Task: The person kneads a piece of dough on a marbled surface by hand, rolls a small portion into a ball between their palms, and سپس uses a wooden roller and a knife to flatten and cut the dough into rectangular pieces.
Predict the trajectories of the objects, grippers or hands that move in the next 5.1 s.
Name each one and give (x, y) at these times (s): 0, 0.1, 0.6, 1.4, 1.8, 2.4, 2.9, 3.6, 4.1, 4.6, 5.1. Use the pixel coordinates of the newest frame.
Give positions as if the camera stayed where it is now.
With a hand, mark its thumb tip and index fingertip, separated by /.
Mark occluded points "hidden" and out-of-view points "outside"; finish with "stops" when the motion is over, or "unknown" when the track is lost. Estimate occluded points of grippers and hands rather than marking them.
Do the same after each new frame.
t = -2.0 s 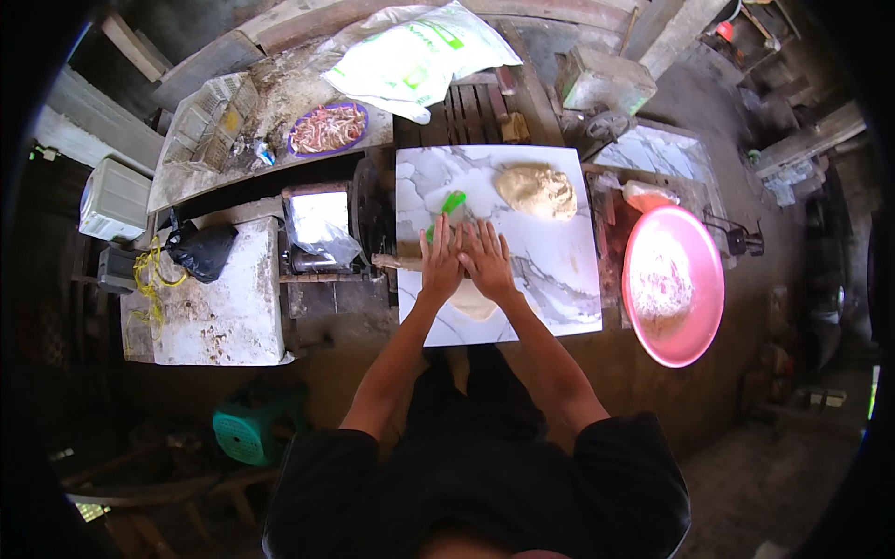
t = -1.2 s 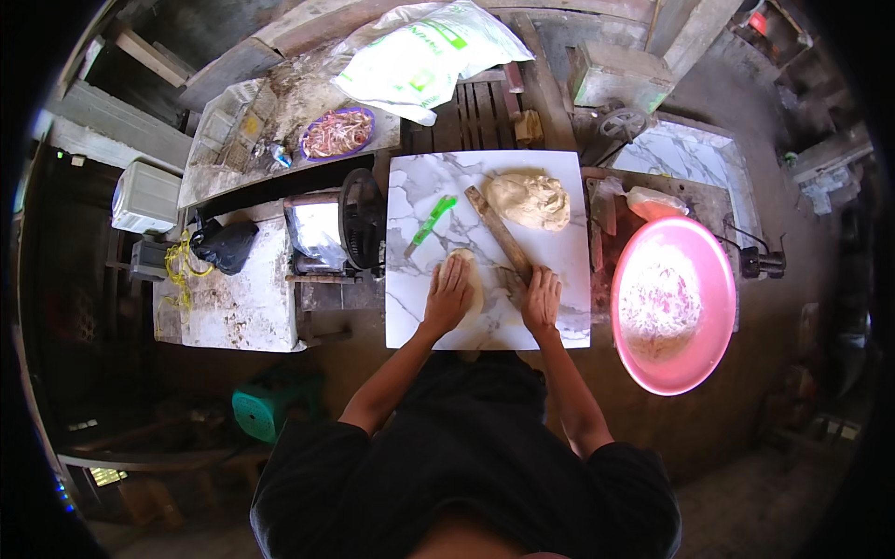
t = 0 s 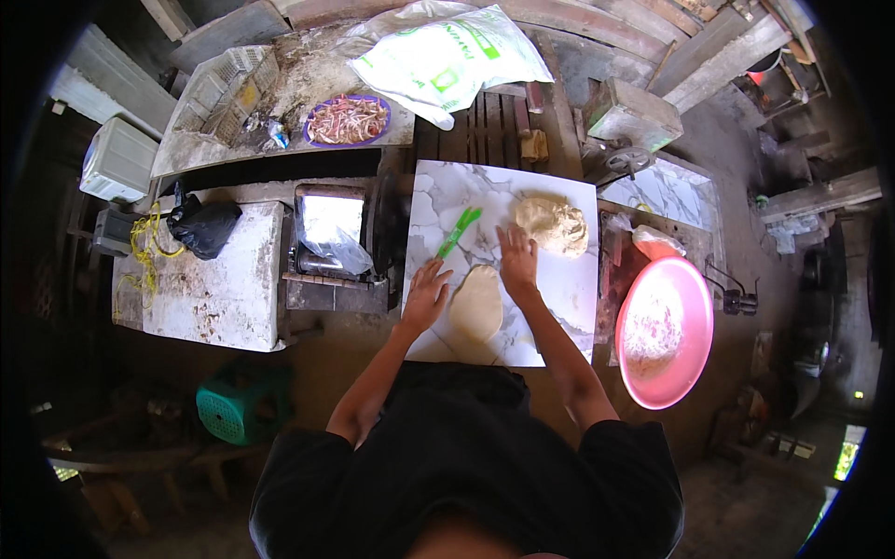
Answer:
green-handled knife: (456, 233) (456, 233) (505, 255) (511, 272) (546, 283) (518, 275) (551, 286) (586, 264) (582, 276) (505, 293) (495, 290)
small dough scrap: hidden hidden hidden hidden hidden (453, 242) (432, 260) (456, 224) hidden hidden hidden
left hand: (444, 291)/(449, 277) (442, 287)/(447, 271) (438, 292)/(441, 277) (447, 298)/(451, 282) (442, 296)/(448, 280) (455, 260)/(454, 249) (439, 263)/(437, 261) (476, 246)/(473, 219) (448, 260)/(443, 232) (458, 276)/(461, 250) (476, 284)/(483, 259)
right hand: (503, 261)/(494, 232) (479, 253)/(465, 230) (500, 258)/(493, 246) (480, 267)/(470, 260) (516, 277)/(508, 267) (501, 273)/(501, 259) (528, 299)/(534, 287) (508, 290)/(515, 273) (498, 295)/(503, 278) (473, 289)/(486, 267) (483, 291)/(496, 272)

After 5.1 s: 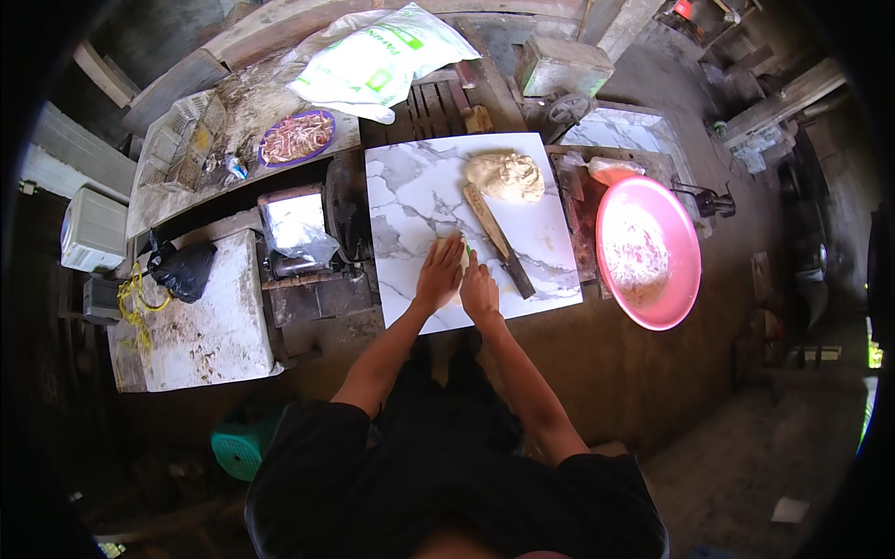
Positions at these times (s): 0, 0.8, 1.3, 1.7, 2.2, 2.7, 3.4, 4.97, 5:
green-handled knife: (467, 253) (463, 263) (467, 277) (475, 296) (498, 248) (471, 245) (468, 254) (497, 230) (495, 234)
left hand: (460, 274)/(460, 248) (451, 272)/(452, 245) (450, 268)/(450, 241) (450, 265)/(452, 239) (448, 254)/(448, 236) (418, 283)/(416, 270) (433, 290)/(430, 275) (434, 258)/(424, 242) (431, 268)/(420, 251)
right hand: (468, 278)/(475, 257) (462, 291)/(470, 269) (465, 306)/(473, 284) (473, 322)/(479, 302) (491, 280)/(487, 264) (458, 275)/(465, 275) (459, 289)/(464, 289) (495, 250)/(501, 227) (497, 255)/(504, 230)

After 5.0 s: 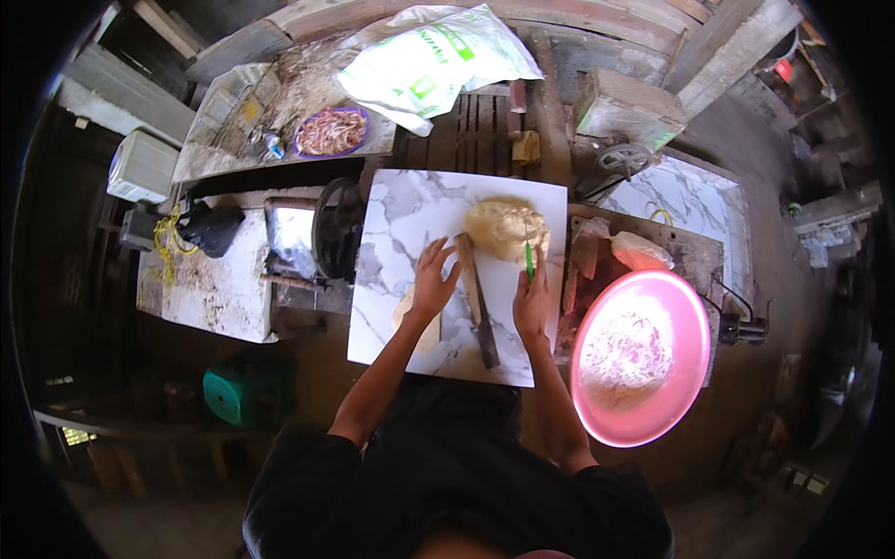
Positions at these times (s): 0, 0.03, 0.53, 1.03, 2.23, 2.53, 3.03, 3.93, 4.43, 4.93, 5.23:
green-handled knife: (529, 260) (524, 264) (477, 299) (477, 313) (500, 311) (522, 317) (489, 303) (449, 347) stops
small dough scrap: hidden hidden hidden hidden hidden hidden (481, 290) (473, 262) (482, 246) (494, 247) hidden
left hand: (462, 269)/(457, 250) (457, 278)/(450, 257) (471, 315)/(477, 292) (454, 305)/(456, 286) (465, 304)/(462, 276) (464, 311)/(466, 290) (467, 299)/(465, 292) (471, 271)/(474, 264) (473, 251)/(477, 250) (481, 269)/(478, 248) (466, 282)/(477, 258)
right hand: (524, 278)/(536, 256) (524, 284)/(538, 260) (507, 295)/(507, 284) (507, 295)/(495, 283) (515, 300)/(505, 289) (531, 306)/(524, 290) (502, 304)/(503, 279) (478, 272)/(481, 266) (482, 258)/(487, 248) (503, 258)/(503, 255) (481, 276)/(481, 269)

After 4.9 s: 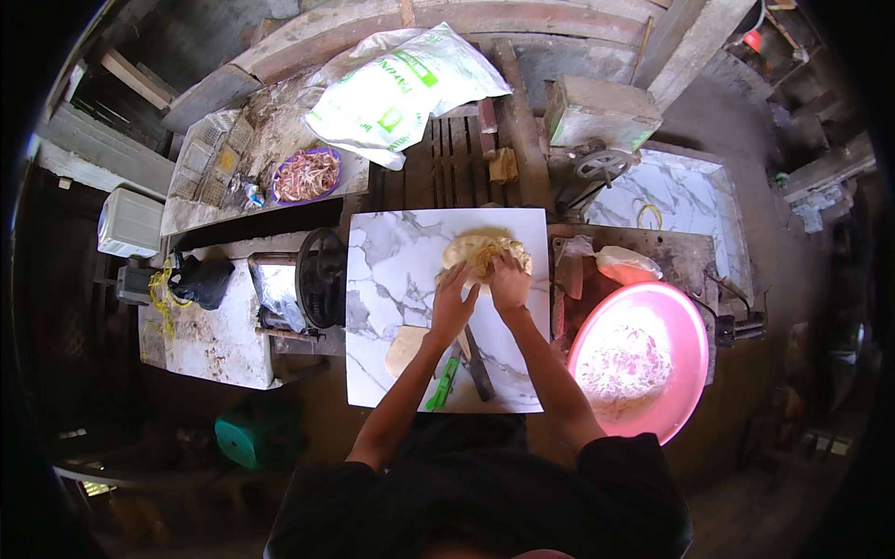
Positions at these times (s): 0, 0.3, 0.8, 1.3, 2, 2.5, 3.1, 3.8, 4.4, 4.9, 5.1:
green-handled knife: (446, 379) (446, 379) (446, 379) (468, 354) (437, 333) (432, 329) (434, 337) (436, 386) (482, 341) (442, 375) (442, 375)
dough strip: hidden hidden hidden hidden hidden hidden hidden hidden (476, 290) (473, 318) (480, 328)
left hand: (474, 289)/(469, 269) (461, 303)/(468, 279) (466, 281)/(468, 259) (449, 330)/(446, 301) (473, 313)/(476, 288) (464, 317)/(467, 291) (465, 311)/(468, 286) (466, 301)/(468, 277) (477, 301)/(473, 289) (472, 318)/(467, 299) (454, 314)/(446, 300)
right hand: (495, 275)/(494, 272) (475, 296)/(474, 288) (475, 309)/(477, 286) (488, 353)/(508, 321) (482, 323)/(495, 309) (469, 325)/(482, 311) (473, 329)/(482, 318) (480, 374)/(487, 368) (509, 328)/(528, 301) (474, 335)/(485, 304) (469, 340)/(476, 323)

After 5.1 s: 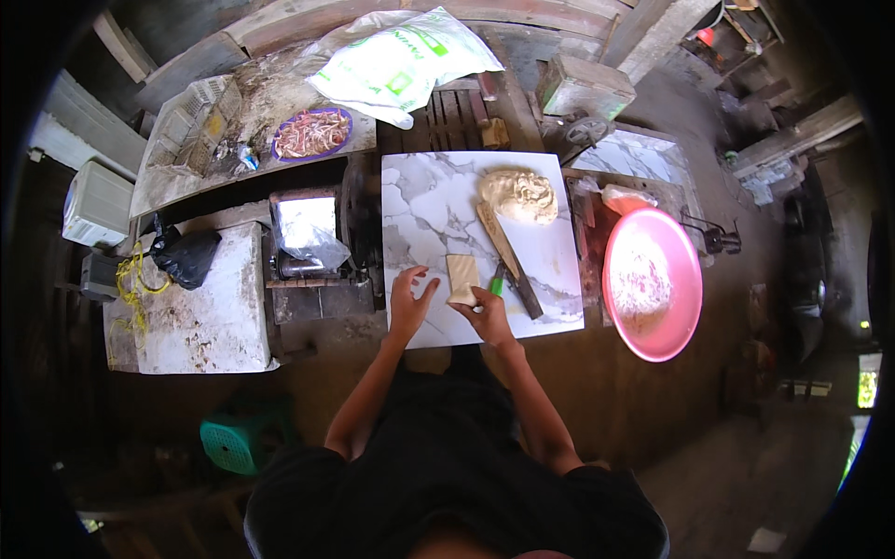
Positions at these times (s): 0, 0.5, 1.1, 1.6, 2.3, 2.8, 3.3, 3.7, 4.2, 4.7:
green-handled knife: (496, 285) (496, 285) (496, 285) (488, 290) (469, 281) (467, 278) (466, 276) (467, 277) stops
flattened dough piece: (463, 275) (463, 275) (463, 275) (451, 282) (442, 274) stops
dough strip: (463, 299) (481, 223) hidden hidden hidden hidden hidden hidden hidden hidden
left hand: (436, 287)/(427, 274) (428, 292)/(424, 276) (415, 302)/(410, 278) (444, 289)/(442, 264) (439, 277)/(438, 250) (430, 279)/(433, 253) unknown
right hand: (454, 312)/(458, 295) (466, 249)/(476, 219) (452, 240)/(465, 209) (461, 322)/(476, 293) (445, 295)/(456, 276) (434, 297)/(446, 275) (434, 296)/(447, 276) (437, 295)/(449, 278) (439, 299)/(452, 280) (443, 303)/(453, 286)

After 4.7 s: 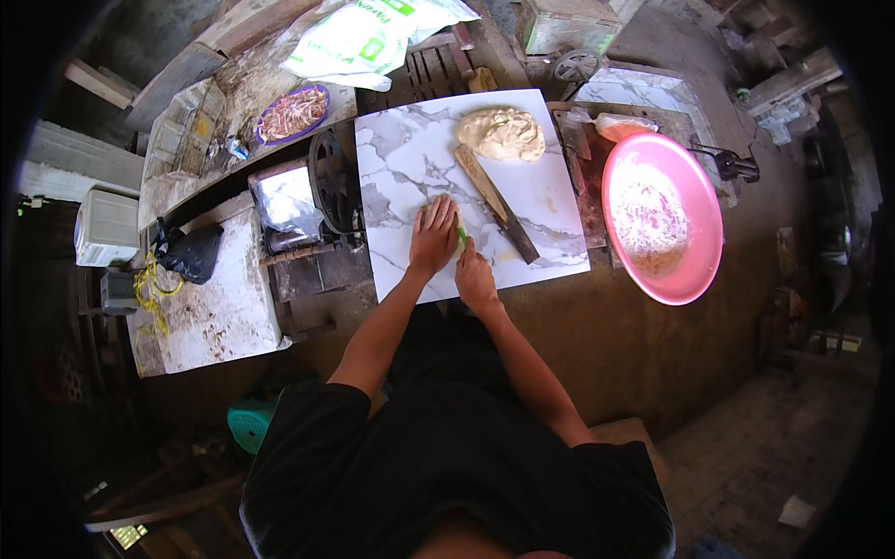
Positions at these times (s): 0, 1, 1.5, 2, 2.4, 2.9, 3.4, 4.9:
green-handled knife: (461, 235) (468, 259) (473, 275) (482, 248) (461, 235) (459, 230) (457, 227) (478, 268)
right hand: (462, 263)/(470, 245) (466, 287)/(475, 268) (471, 302)/(480, 285) (477, 278)/(487, 255) (455, 262)/(466, 234) (453, 262)/(466, 231) (452, 258)/(465, 227) (472, 302)/(485, 274)

